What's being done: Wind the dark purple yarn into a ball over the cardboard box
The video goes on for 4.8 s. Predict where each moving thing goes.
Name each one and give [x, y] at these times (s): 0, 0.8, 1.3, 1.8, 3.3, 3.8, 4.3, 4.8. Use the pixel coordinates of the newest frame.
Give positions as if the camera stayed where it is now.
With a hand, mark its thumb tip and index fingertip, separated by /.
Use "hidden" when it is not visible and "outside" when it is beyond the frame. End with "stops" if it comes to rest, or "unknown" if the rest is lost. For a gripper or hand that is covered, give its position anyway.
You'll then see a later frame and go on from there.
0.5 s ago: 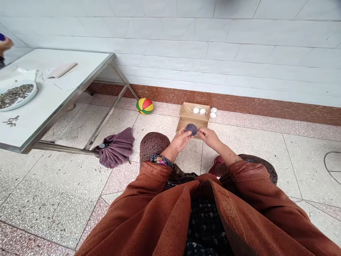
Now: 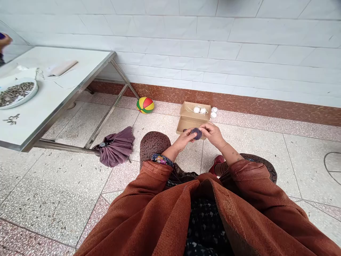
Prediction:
large dark purple yarn ball: [196, 134] [187, 126] [199, 136] [189, 131] [194, 130] [198, 136] [190, 131] [195, 134]
left hand: [198, 133]/[199, 130] [190, 128]/[187, 123] [199, 140]/[199, 132] [194, 133]/[189, 128] [195, 133]/[194, 127] [199, 139]/[200, 132] [193, 133]/[190, 127] [196, 138]/[197, 128]
right hand: [199, 128]/[199, 131] [193, 136]/[194, 138] [199, 126]/[201, 130] [192, 140]/[193, 141] [195, 133]/[198, 136] [199, 129]/[199, 131] [192, 141]/[195, 143] [197, 131]/[200, 135]

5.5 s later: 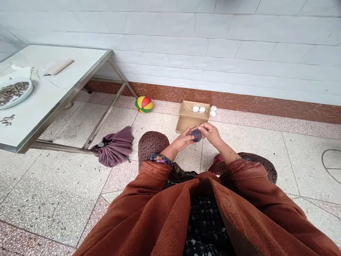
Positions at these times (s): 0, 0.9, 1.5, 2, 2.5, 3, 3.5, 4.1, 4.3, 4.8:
large dark purple yarn ball: [196, 135] [195, 137] [192, 132] [193, 135] [191, 132] [195, 137] [193, 133] [193, 133] [189, 130] [191, 136]
left hand: [196, 138]/[198, 127] [197, 137]/[199, 132] [190, 131]/[193, 127] [196, 136]/[194, 133] [192, 133]/[194, 125] [198, 138]/[198, 135] [193, 132]/[196, 128] [190, 132]/[196, 128] [190, 129]/[190, 127] [195, 136]/[192, 132]
right hand: [198, 127]/[199, 131] [197, 128]/[198, 132] [196, 135]/[195, 137] [196, 130]/[196, 133] [196, 134]/[196, 136] [198, 128]/[199, 132] [196, 130]/[198, 135] [194, 133]/[194, 137] [191, 137]/[194, 140] [195, 133]/[195, 136]

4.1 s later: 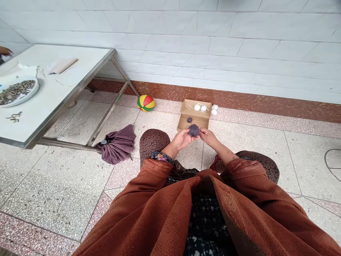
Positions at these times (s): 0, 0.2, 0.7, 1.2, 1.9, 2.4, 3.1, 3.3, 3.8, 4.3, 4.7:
large dark purple yarn ball: [194, 131] [191, 128] [192, 133] [193, 134] [200, 137] [190, 99] [197, 101] [202, 101] [193, 95] stops
left hand: [192, 129]/[197, 126] [191, 126]/[191, 125] [196, 134]/[193, 130] [193, 136]/[192, 130] [201, 143]/[201, 131] [192, 102]/[190, 98] [199, 104]/[199, 99] [201, 103]/[203, 97] [197, 99]/[195, 94] [193, 99]/[192, 94] [195, 98]/[190, 94]
right hand: [196, 130]/[196, 135] [193, 135]/[195, 138] [196, 130]/[196, 133] [193, 140]/[195, 143] [199, 119]/[200, 124] [193, 106]/[193, 111] [200, 94]/[200, 98] [206, 95]/[206, 100] [193, 98]/[193, 103] [198, 92]/[197, 97] [192, 102]/[191, 107]

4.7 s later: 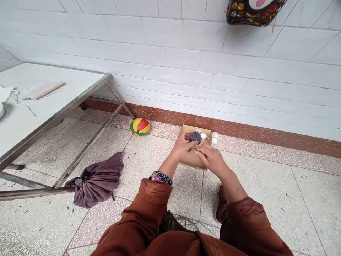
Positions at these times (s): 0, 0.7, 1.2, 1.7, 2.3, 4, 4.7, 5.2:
large dark purple yarn ball: [196, 138] [196, 133] [210, 157] [193, 138] [213, 157] [204, 150] [207, 154] [199, 146]
left hand: [199, 142]/[193, 134] [195, 134]/[196, 132] [209, 158]/[211, 152] [194, 135]/[192, 136] [211, 161]/[211, 151] [205, 158]/[207, 145] [207, 162]/[210, 141] [202, 152]/[200, 142]
right hand: [197, 151]/[195, 154] [205, 146]/[203, 147] [235, 134]/[229, 139] [212, 168]/[212, 175] [229, 137]/[223, 140] [214, 146]/[213, 150] [213, 146]/[213, 149] [207, 152]/[207, 155]

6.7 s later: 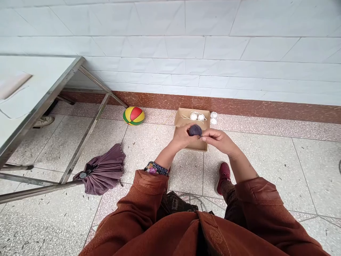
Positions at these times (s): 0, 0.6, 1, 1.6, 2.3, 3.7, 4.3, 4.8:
large dark purple yarn ball: [195, 131] [193, 128] [203, 139] [201, 134] [205, 140] [194, 130] [201, 136] [205, 135]
left hand: [200, 138]/[198, 126] [198, 131]/[197, 125] [205, 146]/[208, 128] [200, 134]/[203, 126] [207, 144]/[205, 135] [201, 131]/[197, 125] [206, 133]/[205, 130] [204, 135]/[208, 126]
right hand: [200, 138]/[202, 142] [198, 142]/[201, 146] [206, 128]/[207, 132] [205, 130]/[204, 134] [206, 129]/[207, 133] [200, 139]/[202, 143] [203, 136]/[203, 139] [206, 127]/[206, 131]

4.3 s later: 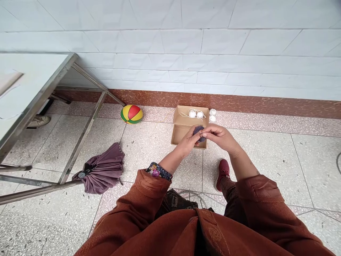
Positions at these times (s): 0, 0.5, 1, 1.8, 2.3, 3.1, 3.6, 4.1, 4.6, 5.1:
large dark purple yarn ball: [199, 134] [203, 133] [191, 126] [195, 126] [200, 134] [198, 133] [194, 128] [206, 141] [194, 128] [196, 128]
left hand: [204, 131]/[204, 127] [202, 133]/[207, 123] [195, 126]/[192, 122] [193, 127]/[193, 121] [203, 141]/[197, 130] [204, 138]/[197, 130] [195, 129]/[190, 125] [206, 148]/[205, 136] [199, 134]/[191, 126] [197, 131]/[192, 125]
right hand: [201, 134]/[201, 137] [204, 125]/[205, 129] [201, 136]/[202, 138] [203, 130]/[203, 133] [203, 132]/[203, 135] [205, 131]/[204, 134] [197, 138]/[199, 142] [206, 126]/[207, 130] [199, 136]/[199, 140] [198, 135]/[197, 137]

